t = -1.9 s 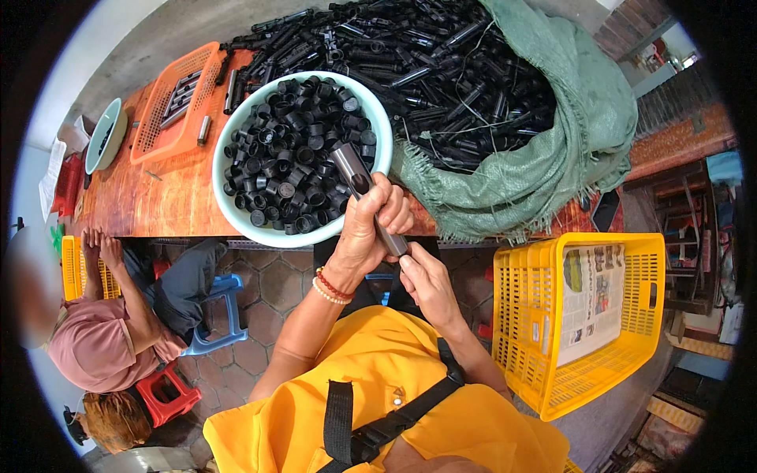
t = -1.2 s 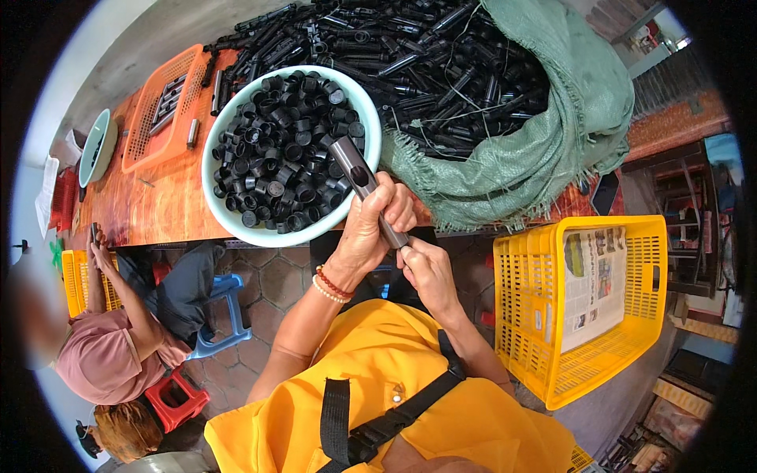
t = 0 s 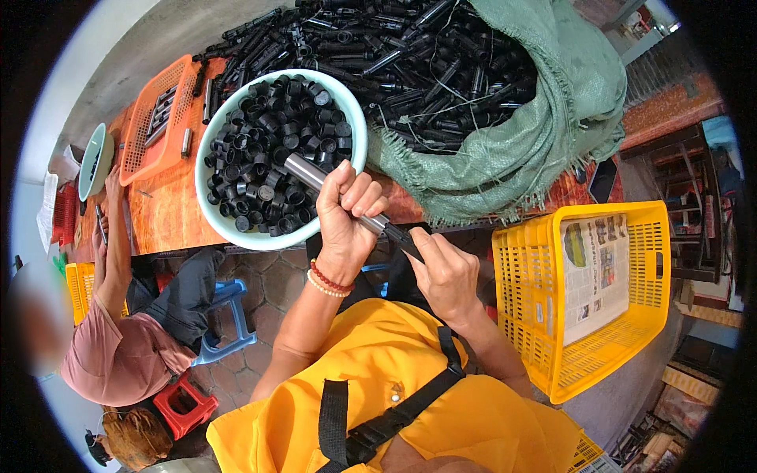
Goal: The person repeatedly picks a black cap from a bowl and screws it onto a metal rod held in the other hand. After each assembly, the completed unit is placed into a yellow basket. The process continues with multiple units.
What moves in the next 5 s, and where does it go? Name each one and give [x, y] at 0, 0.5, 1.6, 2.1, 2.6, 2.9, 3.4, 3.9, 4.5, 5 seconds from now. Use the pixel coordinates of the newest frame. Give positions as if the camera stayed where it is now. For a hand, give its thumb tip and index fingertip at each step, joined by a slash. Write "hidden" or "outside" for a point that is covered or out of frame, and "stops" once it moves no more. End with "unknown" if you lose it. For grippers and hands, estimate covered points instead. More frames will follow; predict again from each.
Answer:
grey metal tube: [336, 193] [333, 191] [373, 208] [365, 208] [365, 209] [323, 223] [306, 262] [351, 234] [396, 192] [398, 193]
black plastic insert: [403, 241] [405, 240] [423, 252] [421, 248] [419, 251] hidden hidden hidden hidden hidden
black plastic cap: hidden hidden hidden hidden hidden hidden [283, 174] [360, 164] [383, 190] [386, 188]
left hand: [342, 162]/[339, 196] [334, 158]/[332, 191] [376, 175]/[369, 209] [369, 177]/[365, 210] [372, 182]/[366, 211] [347, 206]/[342, 231] [332, 249]/[326, 269] [377, 225]/[363, 238] [416, 190]/[411, 185] [416, 194]/[413, 182]
right hand: [415, 257]/[416, 230] [406, 256]/[415, 218] [476, 239]/[460, 203] [404, 256]/[424, 246] [402, 255]/[420, 250] [390, 245]/[402, 236] [290, 181]/[289, 160] [360, 172]/[366, 155] [397, 199]/[375, 178] [399, 197]/[382, 177]

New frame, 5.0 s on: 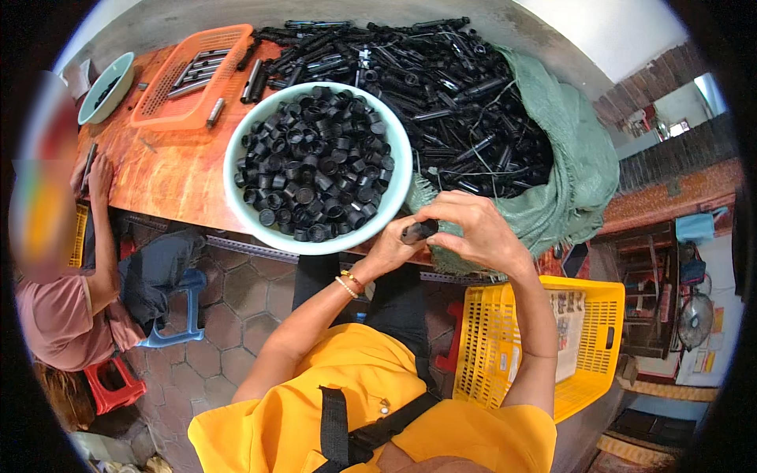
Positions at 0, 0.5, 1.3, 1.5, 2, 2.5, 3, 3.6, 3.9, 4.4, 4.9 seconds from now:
grey metal tube: [414, 233] [417, 234] [416, 236] [416, 237] [415, 240] [415, 239] [416, 240] [412, 244] [408, 245] [421, 241] [434, 256]
black plastic cap: [428, 227] [430, 228] [428, 226] [428, 229] [424, 233] [427, 231] [428, 235] hidden hidden hidden [464, 257]
left hand: [431, 238]/[429, 227] [434, 240]/[433, 229] [434, 241]/[415, 238] [437, 244]/[435, 230] [435, 245]/[435, 233] [434, 246]/[435, 229] [432, 245]/[430, 233] [429, 246]/[430, 230] [427, 248]/[427, 233] [427, 251]/[422, 238] [425, 267]/[419, 251]
right hand: [436, 238]/[429, 217] [437, 239]/[435, 218] [424, 238]/[444, 222] [427, 244]/[429, 217] [435, 245]/[423, 219] [435, 244]/[426, 219] [434, 244]/[430, 214] [404, 204]/[415, 219] [400, 206]/[408, 218] [418, 201]/[424, 219] [462, 214]/[441, 243]

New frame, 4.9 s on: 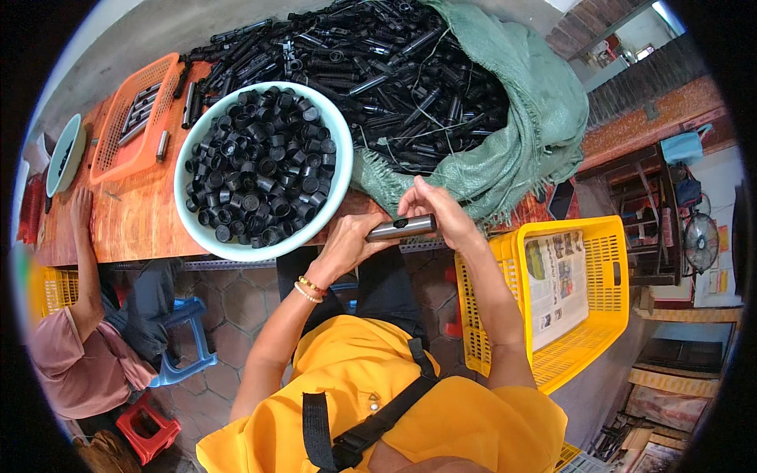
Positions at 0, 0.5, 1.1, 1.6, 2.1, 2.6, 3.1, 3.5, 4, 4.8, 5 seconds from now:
grey metal tube: [400, 228] [391, 259] [397, 292] [399, 294] [142, 167] hidden hidden hidden hidden hidden hidden
black plastic cap: [433, 222] [437, 254] [442, 288] [440, 284] hidden hidden hidden hidden hidden hidden hidden
grey metal tube: hidden hidden hidden hidden hidden hidden [502, 361] [498, 363] [560, 316] [432, 248] [419, 239]
left hand: [395, 241]/[386, 227] [378, 267]/[386, 252] [390, 302]/[394, 286] [393, 306]/[392, 283] [137, 149]/[140, 132] [114, 125]/[116, 121] [106, 133]/[105, 123] [152, 136]/[157, 126] [168, 170]/[177, 162] [416, 267]/[434, 261] [397, 265]/[402, 242]
right hand: [418, 178]/[404, 214] [410, 223]/[404, 244] [421, 241]/[399, 269] [426, 230]/[396, 269] [472, 245]/[459, 243] [526, 297]/[523, 294] [493, 338]/[495, 341] [482, 350]/[484, 344] [565, 307]/[557, 301] [443, 233]/[436, 213] [439, 239]/[437, 216]

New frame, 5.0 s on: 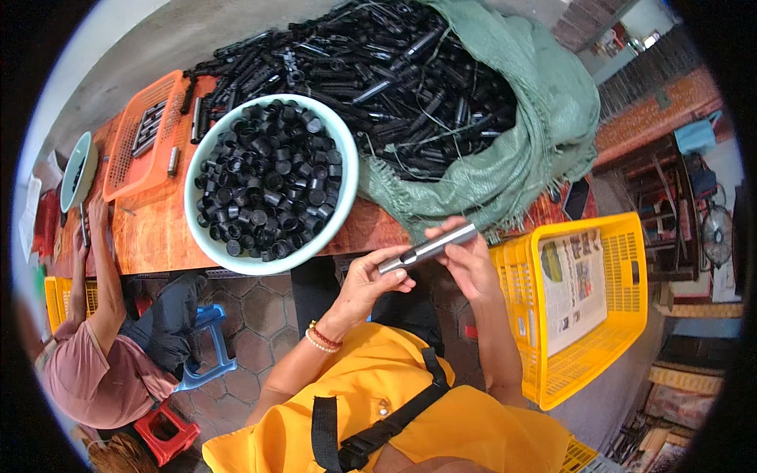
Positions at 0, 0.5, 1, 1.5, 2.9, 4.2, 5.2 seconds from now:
grey metal tube: [427, 248] [370, 255] [332, 267] [334, 236] [386, 211] [376, 212] [393, 209]
black plastic insert: hidden hidden [478, 75] [439, 177] [423, 288] [408, 283] [425, 282]
left hand: [406, 275]/[411, 252] [361, 248]/[379, 242] [316, 250]/[345, 249] [345, 219]/[354, 209] [380, 180]/[394, 207] [372, 182]/[385, 210] [388, 197]/[404, 203]
right hand: [448, 247]/[446, 223] [419, 257]/[412, 241] [463, 84]/[471, 78] [466, 205]/[457, 190] [430, 282]/[411, 293] [409, 272]/[402, 291] [429, 261]/[420, 289]

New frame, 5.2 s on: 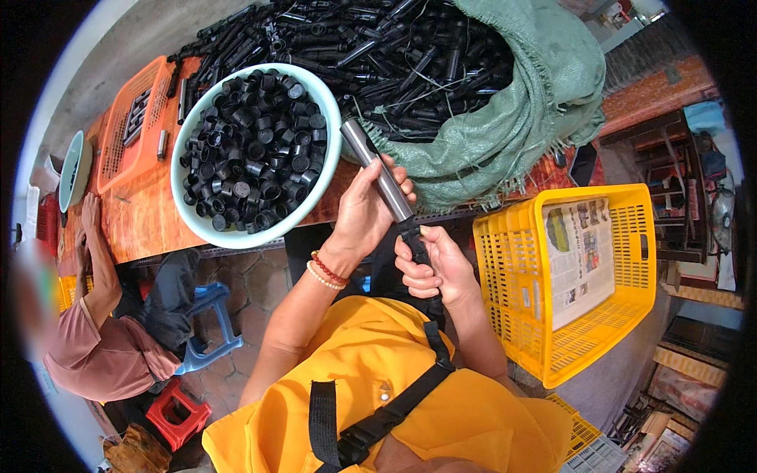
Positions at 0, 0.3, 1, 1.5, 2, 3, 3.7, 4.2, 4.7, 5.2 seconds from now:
grey metal tube: [377, 170] [397, 166] [349, 188] [363, 192] [374, 180] [352, 177] [321, 190] [321, 184] [334, 190] [343, 190]
black plastic insert: [418, 250] [428, 253] [400, 243] [404, 246] [414, 257] [408, 244] [384, 252] [396, 241] [399, 246] [403, 244]
left hand: [374, 158]/[392, 164] [401, 168]/[411, 168] [363, 159]/[362, 186] [372, 164]/[373, 196] [373, 170]/[390, 170] [347, 157]/[364, 163] [315, 164]/[317, 192] [314, 150]/[322, 186] [340, 162]/[333, 193] [348, 163]/[343, 196]
right hand: [423, 226]/[412, 256] [435, 233]/[431, 260] [393, 245]/[403, 245] [396, 242]/[406, 251] [411, 230]/[391, 249] [409, 256]/[400, 250] [375, 268]/[398, 259] [389, 252]/[404, 234] [391, 256]/[403, 249] [387, 252]/[404, 246]

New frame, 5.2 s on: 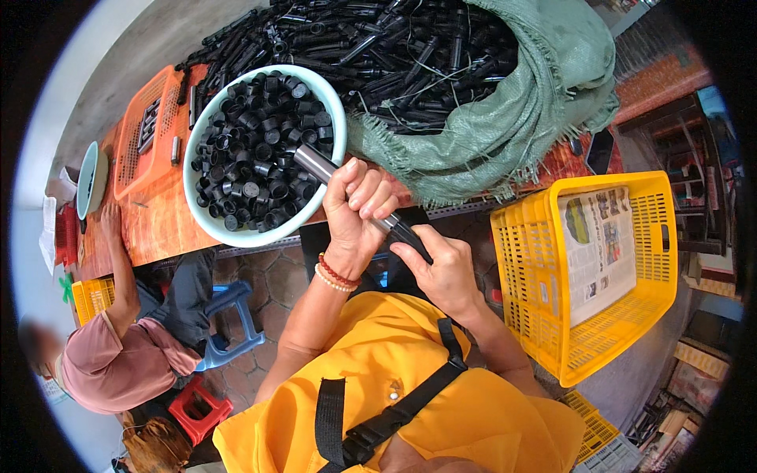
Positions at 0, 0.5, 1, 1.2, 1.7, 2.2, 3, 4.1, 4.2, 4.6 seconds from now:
grey metal tube: [347, 187] [347, 193] [361, 191] [369, 189] [377, 202] [362, 196] hidden [355, 199] [353, 193] [364, 210]
black plastic insert: [410, 239] [412, 237] [433, 248] [435, 251] [431, 252] [412, 234] [420, 241] [408, 239] [405, 234] hidden
left hand: [350, 159]/[347, 192] [349, 163]/[345, 195] [362, 161]/[357, 194] [361, 160]/[358, 193] [388, 176]/[380, 206] [364, 166]/[359, 197] unknown
right hand: [394, 247]/[412, 241] [411, 236]/[417, 221] [510, 238]/[478, 178] [517, 237]/[480, 176] [478, 215]/[454, 184] [402, 250]/[420, 233] [404, 247]/[424, 240] [400, 240]/[410, 241] [398, 239]/[407, 233] [365, 146]/[366, 134]

